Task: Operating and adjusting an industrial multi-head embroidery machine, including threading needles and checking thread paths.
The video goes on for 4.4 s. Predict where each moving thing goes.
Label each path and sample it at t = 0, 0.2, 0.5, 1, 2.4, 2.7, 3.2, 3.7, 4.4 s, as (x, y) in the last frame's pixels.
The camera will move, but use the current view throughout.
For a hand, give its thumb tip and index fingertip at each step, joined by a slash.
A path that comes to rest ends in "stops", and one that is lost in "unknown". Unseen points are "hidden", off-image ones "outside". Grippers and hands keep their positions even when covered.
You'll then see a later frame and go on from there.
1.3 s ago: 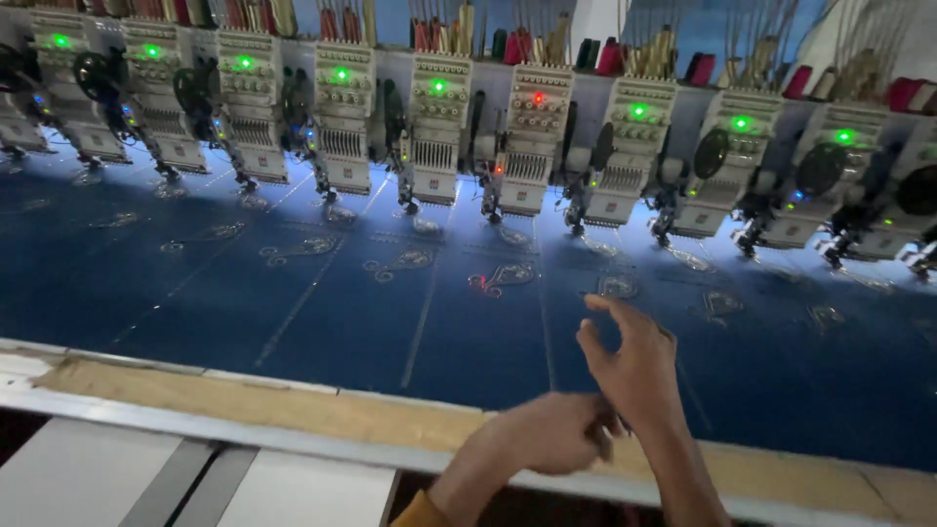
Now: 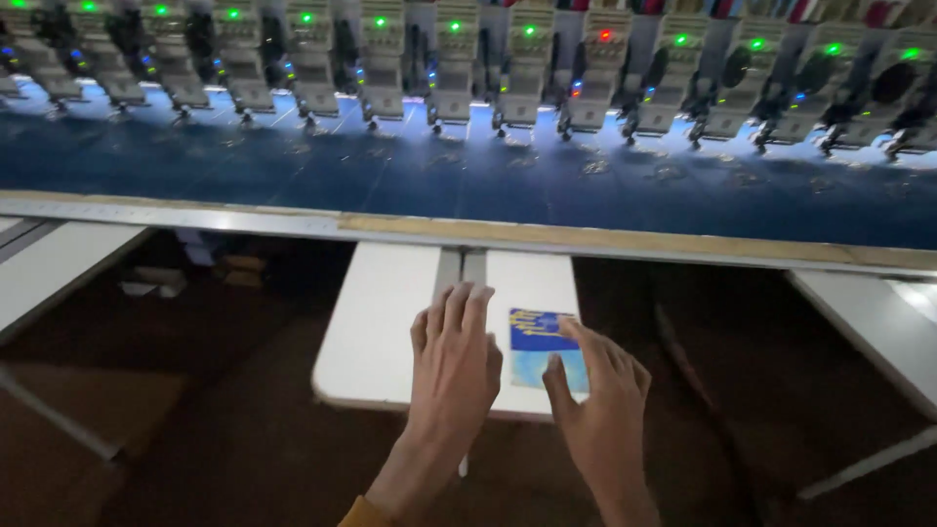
left hand: (488, 338)/(487, 294) (454, 403)/(456, 356) (475, 424)/(479, 391) (506, 377)/(501, 363) (383, 236)/(370, 210) (399, 234)/(390, 215) (425, 256)/(420, 241) (417, 244)/(414, 232) (469, 218)/(465, 209)
right hand: (554, 361)/(560, 326) (525, 428)/(528, 391) (515, 438)/(523, 402) (528, 372)/(541, 326) (432, 256)/(439, 237) (437, 249)/(446, 236) (456, 274)/(461, 264) (444, 245)/(452, 233) (473, 220)/(476, 212)

